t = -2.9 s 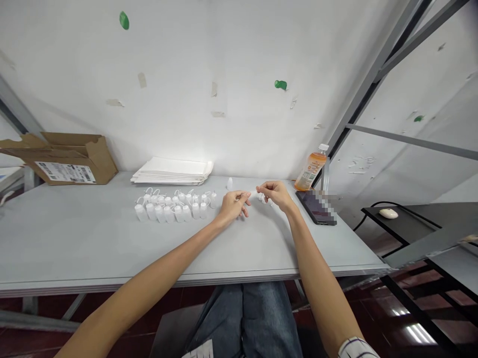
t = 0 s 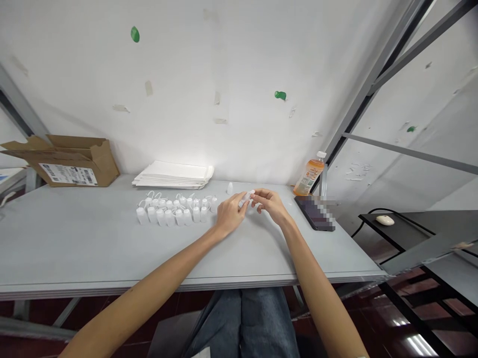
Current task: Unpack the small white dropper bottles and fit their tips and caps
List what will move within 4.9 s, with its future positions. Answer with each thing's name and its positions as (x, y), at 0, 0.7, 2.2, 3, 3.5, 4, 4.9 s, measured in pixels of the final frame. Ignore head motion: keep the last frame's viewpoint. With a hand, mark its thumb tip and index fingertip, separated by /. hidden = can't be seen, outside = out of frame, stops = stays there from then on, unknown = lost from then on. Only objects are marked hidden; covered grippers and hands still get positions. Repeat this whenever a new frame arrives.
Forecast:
small white dropper bottle: (247, 197) (241, 195) (237, 187) stops
small white dropper bottle: (214, 205) hidden (215, 204) (245, 197) (239, 194) (238, 199) (239, 199)
left hand: (247, 201)/(249, 195) (220, 170)/(222, 178) (212, 167)/(215, 180) (245, 201)/(249, 193) (240, 201)/(242, 187) (242, 199)/(238, 188) (239, 199)/(242, 197)
right hand: (251, 196)/(250, 195) (243, 196)/(239, 192) (216, 200)/(210, 196) (249, 192)/(245, 192) (245, 193)/(241, 193) (245, 193)/(241, 193) (247, 188)/(250, 202)

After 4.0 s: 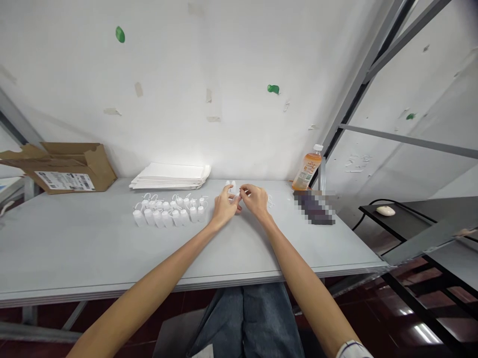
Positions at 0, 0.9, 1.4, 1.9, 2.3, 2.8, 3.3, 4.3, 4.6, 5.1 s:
left hand: (240, 197)/(235, 186) (236, 197)/(240, 195) (235, 197)/(236, 196) (236, 201)/(237, 196) (239, 199)/(240, 198) (236, 187)/(236, 202) (243, 193)/(237, 190) (235, 187)/(235, 202) (241, 191)/(238, 191) (239, 187)/(237, 198)
right hand: (243, 190)/(239, 190) (244, 185)/(248, 200) (234, 191)/(243, 201) (237, 188)/(247, 199) (237, 188)/(248, 199) (239, 188)/(244, 197) (244, 184)/(252, 195) stops

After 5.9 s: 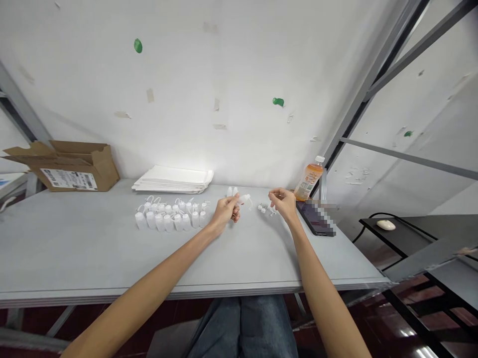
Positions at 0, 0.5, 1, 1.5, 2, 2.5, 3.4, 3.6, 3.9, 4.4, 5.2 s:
small white dropper bottle: (244, 199) (246, 202) (245, 199) (246, 205) (251, 201) (246, 196) (246, 196) (245, 195) (246, 197) (252, 188) (241, 191)
white cap with plastic tether: (271, 199) (262, 209) (269, 206) hidden hidden hidden hidden hidden hidden hidden hidden
left hand: (243, 192)/(242, 205) (245, 195)/(241, 208) (244, 196)/(241, 205) (246, 199)/(244, 204) (252, 199)/(244, 207) (244, 191)/(237, 202) (246, 197)/(248, 202) (245, 196)/(247, 200) (245, 201)/(245, 198) (239, 206)/(237, 199) (237, 202)/(240, 204)
right hand: (270, 196)/(269, 196) (268, 214)/(267, 216) (264, 199)/(267, 206) (250, 204)/(252, 212) (256, 197)/(256, 202) (277, 188)/(272, 192) (276, 203)/(275, 205) (279, 197)/(277, 200) (253, 194)/(250, 198) (249, 187)/(249, 191) (243, 193)/(244, 186)

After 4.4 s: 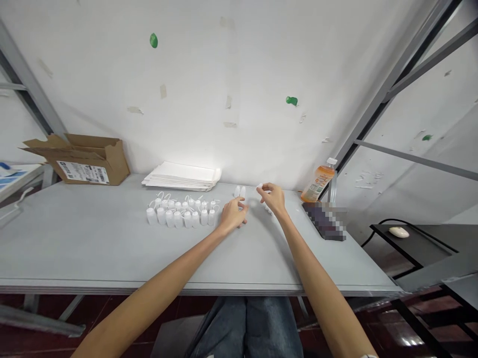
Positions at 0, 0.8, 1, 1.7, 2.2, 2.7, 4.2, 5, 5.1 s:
small white dropper bottle: (261, 188) (249, 191) stops
small white dropper bottle: (212, 217) (212, 217) (211, 220) (209, 229) (242, 208) (246, 193) (247, 211) (245, 209) (244, 209)
left hand: (247, 206)/(245, 199) (245, 202)/(248, 204) (236, 182)/(238, 187) (220, 169)/(221, 180) (238, 184)/(236, 196) (245, 193)/(243, 196) (248, 212)/(247, 212) (245, 210)/(247, 209) (244, 209)/(246, 208)
right hand: (257, 187)/(257, 191) (250, 193)/(252, 186) (251, 188)/(253, 183) (214, 236)/(214, 228) (246, 212)/(248, 212) (250, 200)/(247, 199) (256, 211)/(251, 214) (253, 209)/(246, 211) (252, 209)/(245, 210)

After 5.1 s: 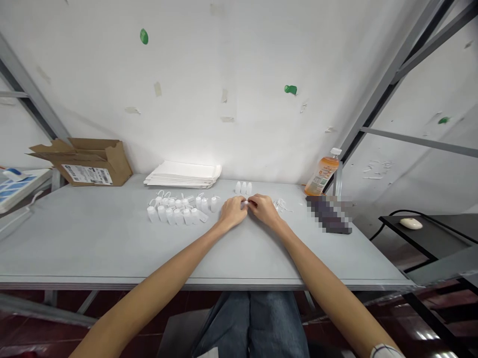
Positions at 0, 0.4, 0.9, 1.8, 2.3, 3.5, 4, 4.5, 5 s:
left hand: (245, 204)/(248, 203) (247, 202)/(247, 201) (243, 203)/(245, 202) (241, 201)/(243, 200) (243, 205)/(246, 201) (248, 201)/(247, 212) (248, 204)/(247, 205) (248, 204)/(245, 202) (245, 199)/(241, 210)
right hand: (253, 204)/(247, 206) (252, 201)/(247, 202) (250, 201)/(244, 203) (255, 200)/(250, 201) (246, 198)/(249, 199) (248, 203)/(248, 205) (250, 199)/(253, 205) (250, 199)/(254, 205) (250, 198)/(258, 208)

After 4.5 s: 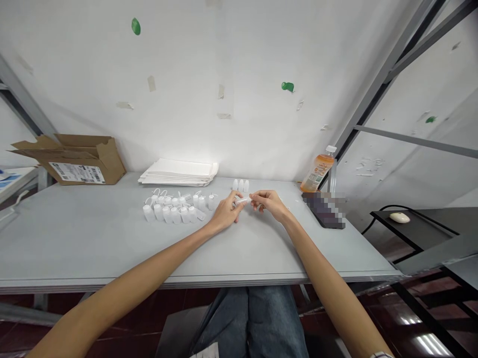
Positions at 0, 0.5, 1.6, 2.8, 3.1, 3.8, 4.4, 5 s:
white cap with plastic tether: (251, 200) (251, 199) (253, 199) (282, 194) (275, 193) (274, 199) hidden hidden
left hand: (246, 201)/(243, 199) (244, 196)/(239, 208) stops
right hand: (248, 196)/(252, 202) (248, 195)/(256, 205) (250, 200)/(249, 200) (280, 192)/(279, 193) (275, 193)/(274, 193) (274, 196)/(272, 196) (262, 196)/(266, 187) (268, 195)/(271, 187)

